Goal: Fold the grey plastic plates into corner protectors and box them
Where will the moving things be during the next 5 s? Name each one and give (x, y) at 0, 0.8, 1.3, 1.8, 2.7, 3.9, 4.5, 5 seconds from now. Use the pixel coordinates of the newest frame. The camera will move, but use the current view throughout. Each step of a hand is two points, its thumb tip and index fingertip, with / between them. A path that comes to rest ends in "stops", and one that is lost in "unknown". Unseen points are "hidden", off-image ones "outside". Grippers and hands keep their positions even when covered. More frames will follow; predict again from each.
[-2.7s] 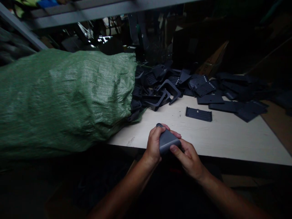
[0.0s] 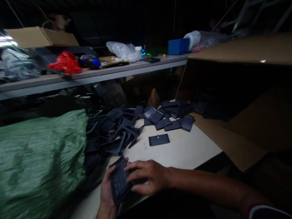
grey ribbed plastic bracket: (120, 181) hidden hidden hidden (119, 197) (118, 187) (117, 185) (123, 178)
grey plastic cover plate: hidden hidden hidden (177, 114) (145, 163) (126, 183) (126, 182) (133, 189)

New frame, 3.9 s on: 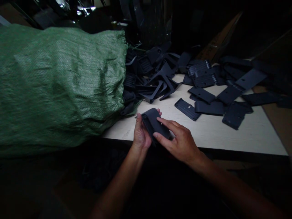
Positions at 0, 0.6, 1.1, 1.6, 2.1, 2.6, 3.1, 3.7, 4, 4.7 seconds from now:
grey ribbed plastic bracket: (148, 125) (148, 123) (159, 120) (161, 131) (167, 133) (171, 141) (159, 120) (158, 128) (167, 132) (167, 137)
grey plastic cover plate: (158, 125) (158, 125) (168, 134) (167, 138) (173, 140) (174, 141) (163, 116) (158, 138) (169, 140) (172, 148)
left hand: (137, 112)/(154, 111) (143, 112)/(158, 112) (158, 123)/(169, 110) (156, 111)/(159, 116) (174, 129)/(165, 136) (165, 118)/(160, 130) (153, 114)/(155, 117) (157, 114)/(165, 119) (164, 119)/(167, 120) (167, 124)/(170, 125)
right hand: (157, 135)/(157, 120) (155, 137)/(155, 121) (166, 121)/(161, 119) (162, 142)/(163, 131) (165, 145)/(167, 139) (177, 125)/(179, 133) (188, 109)/(185, 112) (166, 144)/(166, 147) (171, 138)/(163, 133) (163, 156)/(165, 129)

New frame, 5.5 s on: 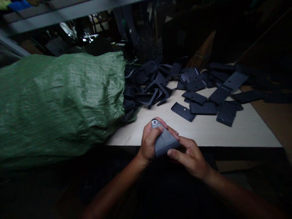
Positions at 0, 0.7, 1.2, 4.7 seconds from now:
grey plastic cover plate: (167, 148) (163, 143) (169, 138) hidden
left hand: (164, 126)/(165, 128) (155, 122)/(158, 123) (155, 126)/(160, 128) unknown
right hand: (166, 152)/(162, 142) (167, 145)/(163, 136) (174, 130)/(175, 141) unknown

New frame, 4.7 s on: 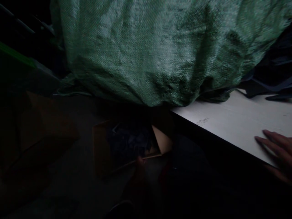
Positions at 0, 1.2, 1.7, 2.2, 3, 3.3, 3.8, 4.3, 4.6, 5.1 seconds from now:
grey ribbed plastic bracket: hidden hidden outside outside outside (290, 132) outside (291, 168) (271, 161) (280, 153)
open cardboard box of parts: hidden (125, 152) hidden hidden hidden hidden hidden (192, 174) stops

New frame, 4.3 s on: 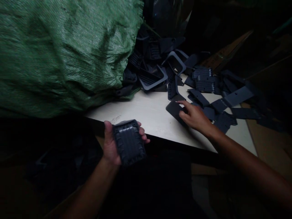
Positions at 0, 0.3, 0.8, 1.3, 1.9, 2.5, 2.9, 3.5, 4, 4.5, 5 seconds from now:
grey ribbed plastic bracket: (129, 142) (135, 141) (137, 132) (134, 130) (141, 134) (149, 153) (151, 156) (152, 136) (152, 131) (147, 135) (141, 139)
grey plastic cover plate: (177, 110) (174, 113) (151, 130) (145, 134) (149, 148) (156, 157) (154, 154) (154, 133) (152, 131) (149, 145) (146, 145)
left hand: (108, 120)/(140, 124) (113, 119)/(138, 119) (122, 113)/(142, 114) (128, 117)/(145, 117) (133, 110)/(142, 113) (158, 136)/(149, 147) (152, 127)/(141, 141) (142, 124)/(140, 131) (132, 118)/(140, 124) (146, 125)/(149, 124) (136, 119)/(140, 122)
right hand: (181, 112)/(176, 104) (172, 118)/(177, 104) (151, 148)/(153, 124) (141, 151)/(143, 130) (146, 146)/(145, 140) (149, 158)/(151, 153) (159, 141)/(160, 147) (167, 116)/(168, 121) (154, 137)/(148, 132) (153, 141)/(145, 142) (155, 145)/(148, 148)

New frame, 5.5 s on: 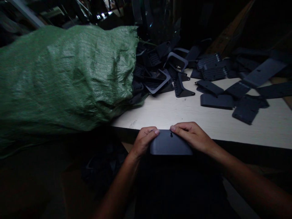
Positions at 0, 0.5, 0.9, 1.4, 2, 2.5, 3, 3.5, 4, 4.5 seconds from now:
grey ribbed plastic bracket: (168, 144) (175, 128) (173, 137) (178, 150) (170, 152) (100, 160) hidden hidden hidden hidden
grey plastic cover plate: (171, 142) (176, 127) (175, 146) (183, 157) (176, 154) (100, 160) hidden hidden hidden hidden
grey ribbed plastic bracket: (181, 87) (181, 87) (181, 87) (181, 87) (181, 87) (181, 87) (181, 87) (180, 87) (162, 117) (155, 130)
left hand: (159, 130)/(154, 140) (165, 136)/(165, 141) (172, 124)/(177, 126) (174, 131)/(177, 132) (154, 138)/(160, 137) (106, 156)/(108, 156) (138, 170)/(139, 170) (128, 156)/(130, 154) (139, 126)/(154, 127) (163, 124)/(168, 125)
right hand: (171, 127)/(173, 137) (181, 127)/(173, 132) (179, 147)/(171, 144) (198, 158)/(183, 151) (198, 146)/(191, 153) (208, 119)/(203, 124) unknown

